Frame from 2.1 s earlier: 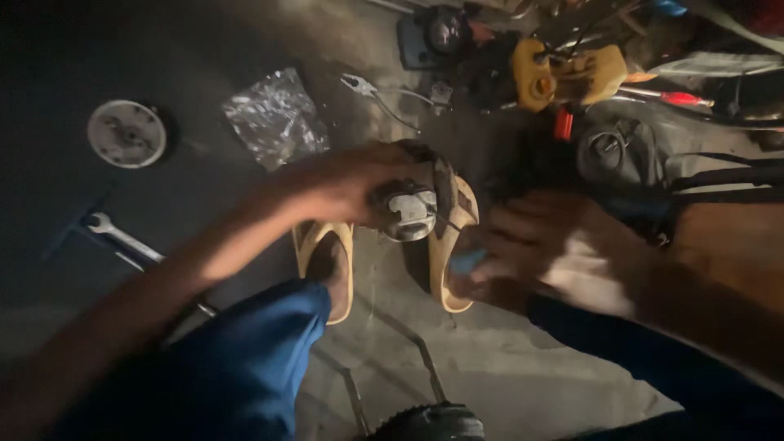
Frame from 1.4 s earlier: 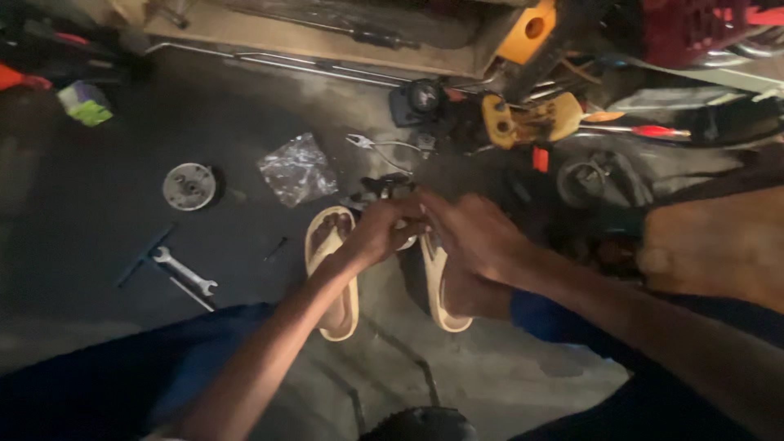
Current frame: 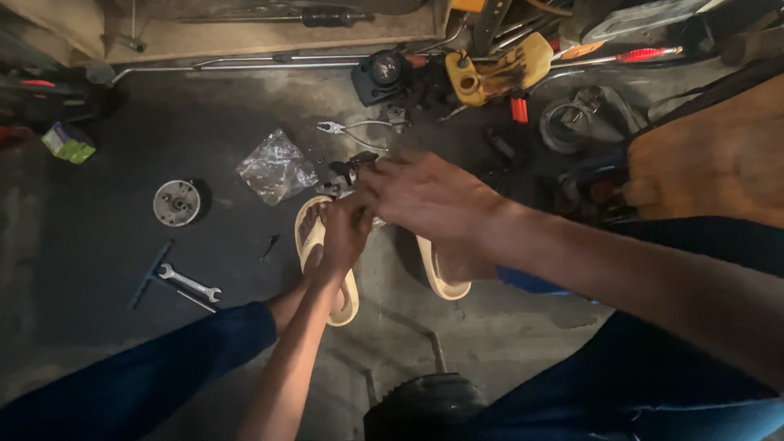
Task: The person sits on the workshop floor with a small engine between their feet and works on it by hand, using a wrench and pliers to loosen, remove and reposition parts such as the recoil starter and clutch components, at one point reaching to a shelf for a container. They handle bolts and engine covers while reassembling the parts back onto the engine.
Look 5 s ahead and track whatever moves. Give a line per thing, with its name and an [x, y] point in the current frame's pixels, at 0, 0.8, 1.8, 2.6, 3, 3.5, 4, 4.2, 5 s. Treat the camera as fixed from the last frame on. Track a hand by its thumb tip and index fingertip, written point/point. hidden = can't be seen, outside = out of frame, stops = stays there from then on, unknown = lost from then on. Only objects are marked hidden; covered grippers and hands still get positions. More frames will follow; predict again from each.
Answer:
small metal engine block: [361, 181] [356, 186] [357, 187] [361, 209] [350, 212] [349, 219] [359, 220] [352, 224] [347, 228]
teal T-handle wrench: hidden [362, 207] hidden [349, 249] [343, 242] [352, 244] [361, 246] [361, 247] [347, 237]
left hand: [370, 208]/[375, 205] [370, 208]/[375, 205] [369, 215]/[378, 203] [371, 246]/[366, 189] [372, 258]/[369, 196] [376, 256]/[374, 199] [382, 245]/[352, 193] [360, 258]/[343, 214] [341, 251]/[340, 237]
right hand: [395, 212]/[374, 200] [394, 214]/[384, 192] [397, 224]/[379, 212] [350, 263]/[345, 248] [340, 267]/[332, 261] [326, 236]/[335, 222] [376, 255]/[347, 233] [372, 256]/[351, 235] [354, 246]/[344, 231]

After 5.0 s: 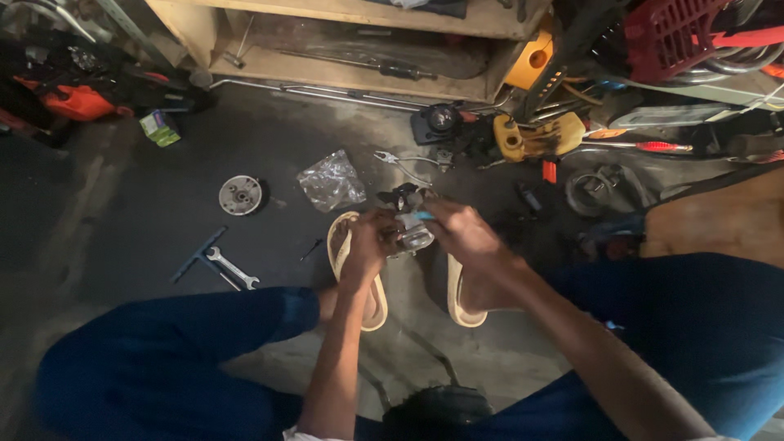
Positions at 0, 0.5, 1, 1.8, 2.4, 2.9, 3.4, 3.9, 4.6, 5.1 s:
small metal engine block: [408, 220] [404, 220] [401, 219] [405, 218] [404, 221] [408, 223] [406, 223] [405, 221] [418, 218] [437, 266]
teal T-handle wrench: [423, 217] [409, 233] [418, 224] [423, 233] [416, 241] [418, 240] [409, 242] [401, 232] [433, 225] [496, 244]
left hand: [398, 241]/[401, 226] [393, 235]/[398, 226] [410, 228]/[411, 220] [402, 220]/[412, 223] [392, 226]/[407, 215] [418, 248]/[401, 194] [413, 254]/[405, 200] [415, 251]/[407, 201] [428, 251]/[421, 196] [465, 273]/[454, 230]
right hand: [427, 226]/[421, 211] [425, 235]/[405, 217] [412, 235]/[406, 209] [464, 266]/[408, 199] [445, 236]/[418, 204] [442, 252]/[421, 218] [419, 255]/[406, 228] [402, 235]/[409, 224] [436, 232]/[441, 214] [495, 261]/[501, 251]

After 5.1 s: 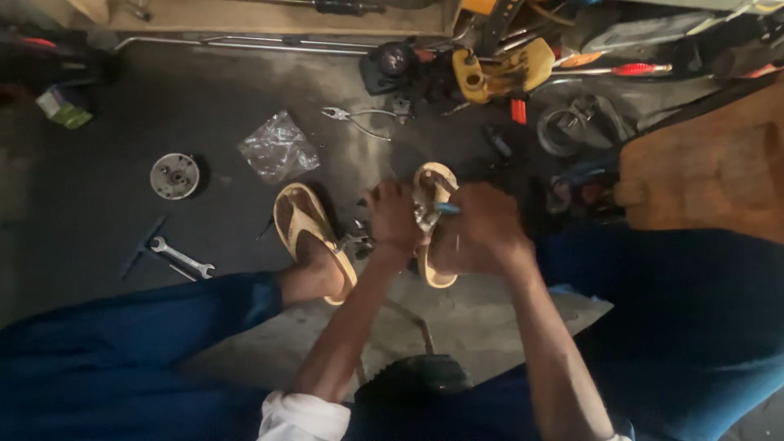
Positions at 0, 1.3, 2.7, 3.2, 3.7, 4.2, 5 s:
small metal engine block: [398, 230] [384, 238] [381, 232] stops
teal T-handle wrench: [446, 208] [405, 310] [386, 301] [390, 318] [393, 312] stops
left hand: [423, 239]/[406, 192] [371, 173]/[375, 164] [235, 172]/[254, 176] [247, 167]/[264, 176] [230, 172]/[252, 172] [246, 167]/[267, 171] [251, 171]/[267, 172]
right hand: [447, 227]/[454, 214] [397, 305]/[379, 301] [378, 311]/[358, 300] [371, 304]/[361, 289] [366, 213]/[393, 171] [359, 200]/[376, 178] [377, 210]/[390, 195]

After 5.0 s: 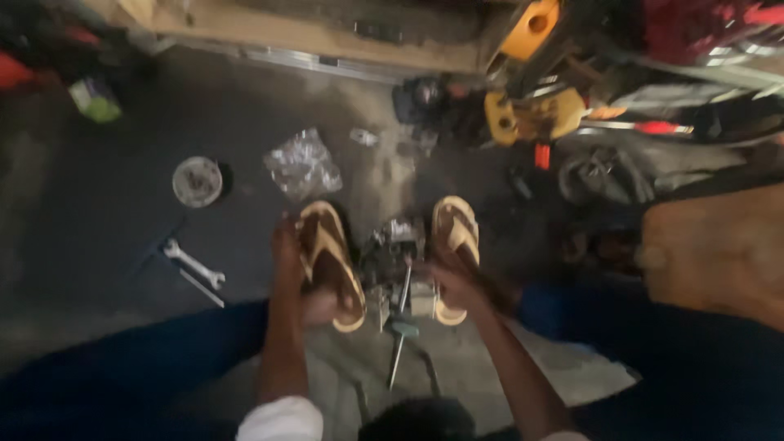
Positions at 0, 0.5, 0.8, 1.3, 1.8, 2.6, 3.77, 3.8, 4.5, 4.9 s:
black plastic engine part: [496, 220] [496, 220] [496, 220] [455, 207] [403, 245] [509, 209] [492, 212] stops
left hand: [284, 202]/[298, 203] [290, 199]/[307, 203] [293, 196]/[309, 198] [349, 201]/[354, 197] [383, 266]/[384, 259] [367, 236]/[365, 233] [363, 254]/[366, 230] [363, 257]/[365, 230] [373, 235]/[380, 230] [382, 224]/[361, 229]
right hand: [407, 257]/[418, 240] [484, 220]/[485, 220] [486, 219]/[485, 215] [465, 234]/[464, 216] [407, 287]/[410, 282] [508, 214]/[497, 215] [369, 334]/[386, 325] [362, 335]/[381, 325] [404, 281]/[412, 264] [414, 275]/[407, 253]

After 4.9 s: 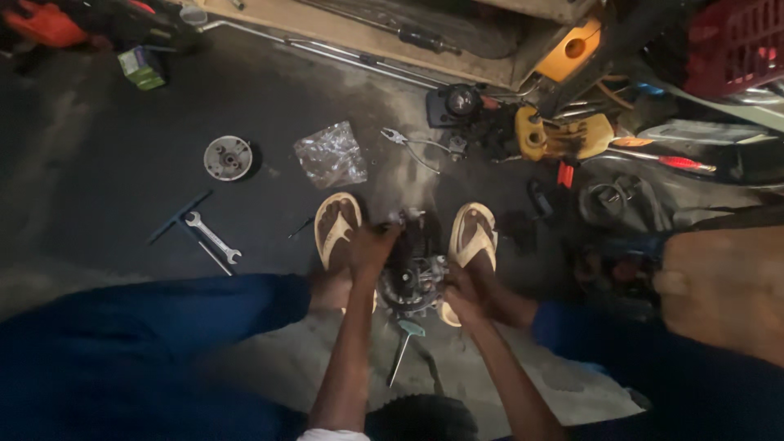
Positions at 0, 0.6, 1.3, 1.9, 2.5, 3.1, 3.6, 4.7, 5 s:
small metal engine block: [413, 263] [418, 261] [405, 248] stops
round silver flywheel: [228, 158] [228, 158] [228, 158] [292, 127] [476, 159] [489, 161] [430, 185] [352, 248] [348, 250]
left hand: [407, 222]/[384, 225] [409, 221]/[386, 213] [281, 128]/[232, 105] [320, 124]/[290, 77] [521, 173]/[534, 104] [525, 193]/[595, 125] [470, 240]/[521, 147] [375, 298]/[364, 210] [382, 292]/[367, 213]
right hand: [433, 276]/[429, 253] [440, 281]/[449, 269] [439, 233]/[440, 207] [433, 185]/[435, 170] [517, 171]/[532, 152] [561, 194]/[569, 191] [494, 216]/[511, 196] [397, 259]/[397, 244] [396, 269]/[402, 245]

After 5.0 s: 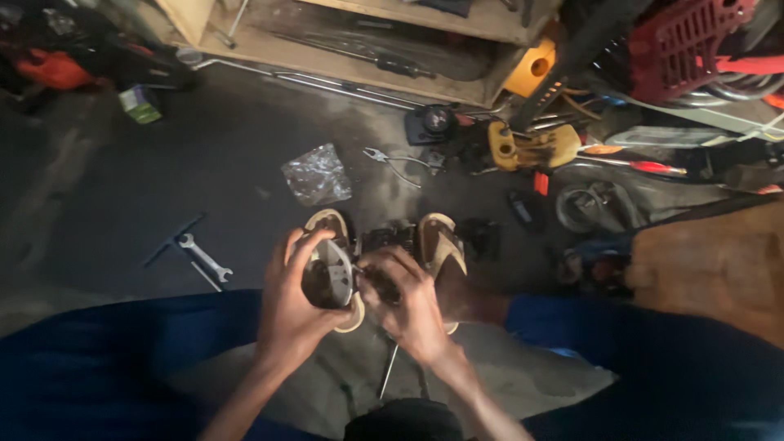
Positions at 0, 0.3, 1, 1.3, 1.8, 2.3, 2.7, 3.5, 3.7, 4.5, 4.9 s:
round silver flywheel: [328, 272] [338, 278] [340, 274] [342, 275] [348, 279] [351, 266] [302, 236] [274, 219] stops
left hand: [350, 309]/[330, 235] [356, 317]/[342, 240] [355, 309]/[339, 235] [355, 313]/[342, 237] [371, 323]/[348, 243] [372, 307]/[347, 227] [318, 262]/[294, 214] [303, 232]/[265, 193] [300, 225]/[263, 191] [296, 223]/[266, 198] [285, 215]/[264, 195]
right hand: [360, 286]/[364, 263] [369, 290]/[370, 262] [470, 231]/[471, 221] [505, 223]/[507, 219] [374, 296]/[365, 257] [392, 265]/[381, 253] [449, 242]/[442, 233] [394, 276]/[395, 268] [392, 273]/[393, 265] [390, 280]/[390, 268] [393, 274]/[391, 263]

